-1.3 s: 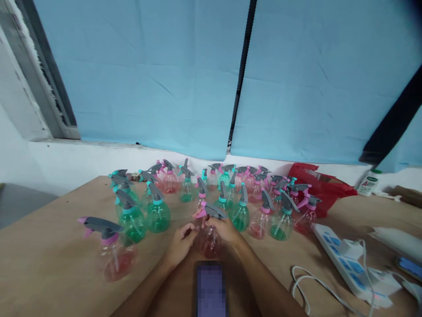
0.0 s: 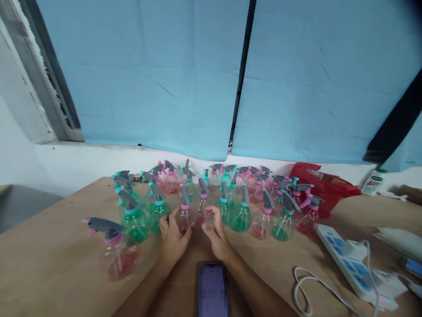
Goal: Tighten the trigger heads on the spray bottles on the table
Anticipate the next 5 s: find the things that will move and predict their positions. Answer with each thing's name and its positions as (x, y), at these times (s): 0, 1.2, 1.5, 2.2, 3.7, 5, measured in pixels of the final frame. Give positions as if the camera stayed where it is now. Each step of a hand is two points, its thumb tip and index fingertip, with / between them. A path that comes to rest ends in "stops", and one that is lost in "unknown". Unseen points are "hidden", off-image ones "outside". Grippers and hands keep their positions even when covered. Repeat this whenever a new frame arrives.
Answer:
green spray bottle with grey trigger head: (159, 213) (173, 213) (211, 224) (217, 240) (219, 237) (217, 236)
left hand: (191, 224)/(179, 209) (200, 236)/(201, 233) unknown
right hand: (205, 226)/(206, 211) (184, 186)/(182, 176) (212, 202)/(217, 188) (213, 226)/(204, 222) (218, 224)/(209, 222) (212, 221)/(211, 220)

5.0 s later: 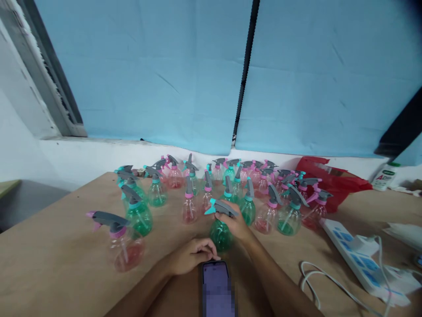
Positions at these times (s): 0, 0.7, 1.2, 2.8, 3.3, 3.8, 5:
green spray bottle with grey trigger head: (221, 230) (166, 205) stops
pink spray bottle with grey trigger head: (125, 247) (125, 247) (125, 247) (125, 247) (167, 232) (213, 216) (222, 233)
left hand: (216, 256)/(217, 259) (213, 245)/(219, 242) (213, 246)/(219, 237) unknown
right hand: (216, 215)/(215, 214) (160, 185)/(160, 187) (159, 192)/(158, 187) unknown

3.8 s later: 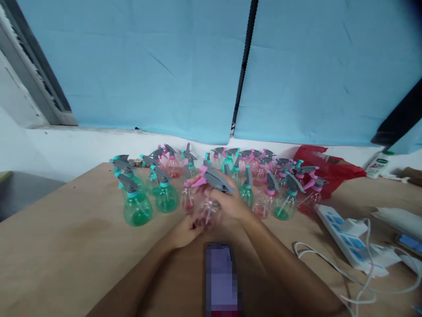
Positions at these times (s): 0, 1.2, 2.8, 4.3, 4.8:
pink spray bottle with grey trigger head: (211, 203) (220, 220) (213, 218) (124, 227) (124, 227)
green spray bottle with grey trigger head: (224, 190) (224, 190) (224, 190) (227, 203) (223, 216)
right hand: (202, 191)/(193, 180) (216, 209)/(210, 208) (214, 202)/(218, 201) (222, 189)/(227, 177) (217, 203)/(209, 198)

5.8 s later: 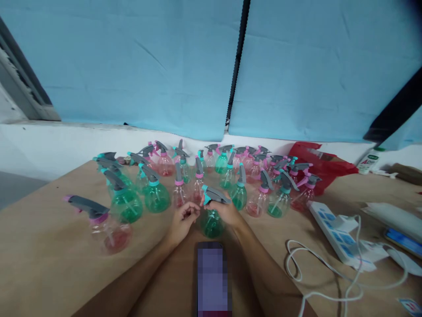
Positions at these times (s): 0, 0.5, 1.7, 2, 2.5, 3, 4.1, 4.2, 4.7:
green spray bottle with grey trigger head: (212, 217) (211, 217) (217, 191) (216, 187) stops
green spray bottle with grey trigger head: (239, 194) (239, 194) (239, 194) (239, 194) (237, 195) (235, 207) (214, 217) (211, 219) (210, 219)
right hand: (209, 205)/(203, 202) (208, 206)/(204, 205) (213, 191)/(222, 177) (225, 190)/(231, 175) (240, 184)/(246, 172) (238, 188)/(239, 182) (206, 204)/(200, 201) (204, 206)/(199, 205) (206, 208)/(199, 207)

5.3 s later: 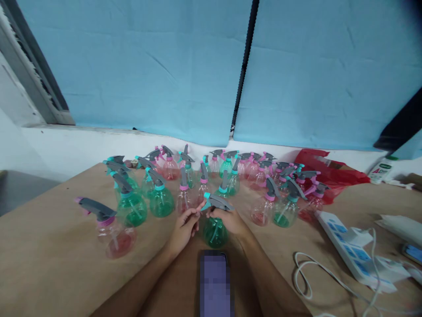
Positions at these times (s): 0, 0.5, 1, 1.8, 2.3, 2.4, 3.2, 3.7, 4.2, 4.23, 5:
pink spray bottle with grey trigger head: (185, 197) (185, 197) (185, 197) (184, 201) (195, 211) (201, 216) (219, 226) stops
green spray bottle with grey trigger head: (215, 226) (215, 226) (221, 228) (243, 205) (250, 205) stops
left hand: (201, 212)/(201, 217) (202, 213)/(201, 219) (191, 207)/(191, 210) (191, 206)/(173, 191) (202, 219)/(189, 199) (207, 224)/(196, 201) (208, 223)/(211, 213) (200, 212)/(200, 210) (200, 212)/(201, 215) stops
right hand: (212, 214)/(206, 212) (212, 213)/(206, 212) (217, 211)/(213, 210) (241, 191)/(247, 183) (229, 205)/(233, 191) (216, 206)/(222, 189) (211, 209)/(208, 200) (215, 212)/(212, 210) stops

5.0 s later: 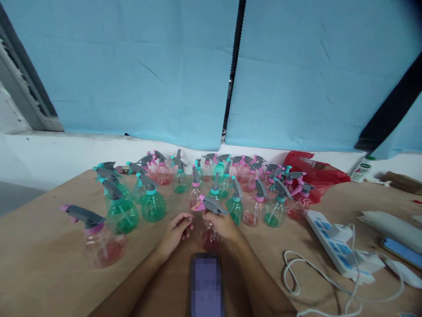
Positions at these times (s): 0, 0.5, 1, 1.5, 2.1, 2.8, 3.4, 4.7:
pink spray bottle with grey trigger head: (211, 230) (206, 230) (189, 214) (176, 205) (174, 201) stops
green spray bottle with grey trigger head: (214, 194) (214, 194) (214, 194) (214, 194) (214, 194) (213, 204) (211, 215) (216, 228)
left hand: (193, 217)/(194, 221) (196, 234)/(199, 214) (196, 223)/(187, 204) (185, 211)/(171, 198) (177, 208)/(168, 192) (185, 216)/(183, 206) (186, 217)/(186, 208) (195, 221)/(194, 231)
right hand: (205, 214)/(202, 214) (201, 212)/(204, 205) (199, 214)/(202, 196) (216, 204)/(211, 203) (214, 205)/(219, 191) (209, 204)/(220, 189) (206, 207)/(211, 202) (208, 213)/(201, 211)

